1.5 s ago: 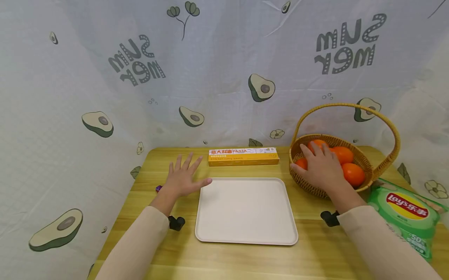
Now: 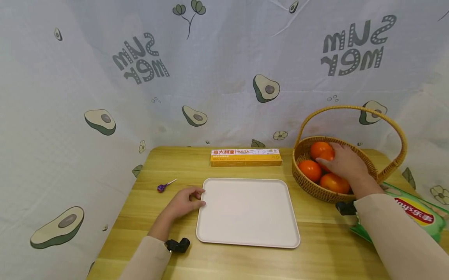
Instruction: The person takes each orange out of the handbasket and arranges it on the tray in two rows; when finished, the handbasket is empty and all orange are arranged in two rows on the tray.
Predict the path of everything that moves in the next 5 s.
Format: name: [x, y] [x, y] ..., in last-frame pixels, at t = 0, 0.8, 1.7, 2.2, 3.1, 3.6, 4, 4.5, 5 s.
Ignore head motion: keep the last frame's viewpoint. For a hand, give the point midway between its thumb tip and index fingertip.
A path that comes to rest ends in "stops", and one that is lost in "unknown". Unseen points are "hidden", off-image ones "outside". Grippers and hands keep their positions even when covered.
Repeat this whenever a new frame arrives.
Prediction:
orange: hidden [330, 159] [332, 156] [331, 153] [304, 156] [283, 162] [267, 167] [248, 175] [233, 181]
right hand: [334, 151] [338, 154] [341, 153] [337, 150] [312, 155] [292, 161] [275, 168] [255, 175] [241, 182]

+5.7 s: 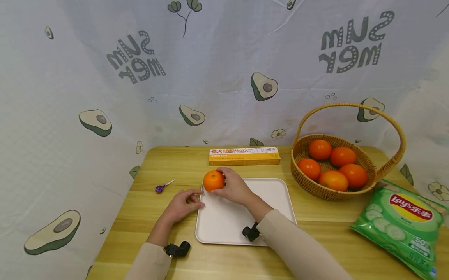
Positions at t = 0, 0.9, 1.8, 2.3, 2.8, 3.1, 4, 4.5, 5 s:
right hand: [221, 183] [217, 183] [232, 175] [263, 170] [295, 163] [307, 162] [318, 167] stops

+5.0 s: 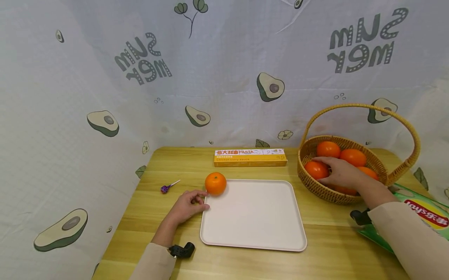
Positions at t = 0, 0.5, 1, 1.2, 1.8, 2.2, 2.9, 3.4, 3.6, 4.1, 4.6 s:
orange: [316, 170] [317, 169] [318, 165] [320, 162] [313, 159] [299, 163] [273, 172] [259, 181] [254, 184] [246, 184] [246, 185]
right hand: [323, 171] [323, 171] [326, 166] [328, 163] [324, 161] [311, 164] [284, 174] [270, 183] [265, 187] [257, 185] [258, 185]

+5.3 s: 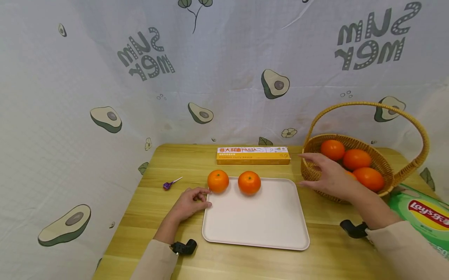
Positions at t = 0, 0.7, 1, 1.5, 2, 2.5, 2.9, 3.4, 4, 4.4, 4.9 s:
orange: [342, 181] [342, 181] [342, 181] [341, 180] [341, 180] [340, 180] [337, 169] [328, 163] [305, 173] [290, 180] [284, 184]
right hand: [309, 171] [348, 181] [348, 181] [345, 182] [347, 183] [347, 182] [346, 170] [342, 163] [319, 172] [302, 179] [295, 183]

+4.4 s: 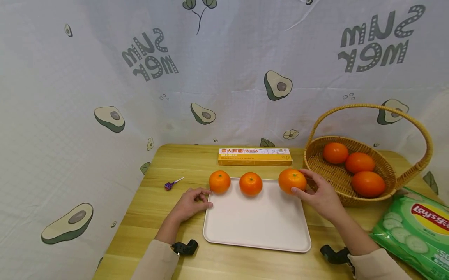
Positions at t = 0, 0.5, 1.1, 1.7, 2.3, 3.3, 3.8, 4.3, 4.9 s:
right hand: [304, 180] [297, 184] [299, 184] [301, 182] [336, 172] [359, 184] [361, 184] [363, 185] [366, 185]

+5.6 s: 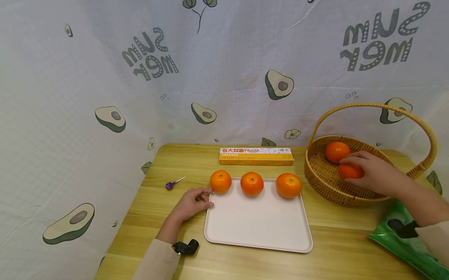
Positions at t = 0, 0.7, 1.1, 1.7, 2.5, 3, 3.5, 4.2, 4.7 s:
orange: [352, 170] [309, 167] [288, 175] [271, 184] [244, 195] [231, 208] [222, 219] [215, 228] [215, 227]
right hand: [354, 175] [312, 169] [290, 174] [273, 177] [247, 195] [235, 209] [226, 221] [218, 231] [227, 221]

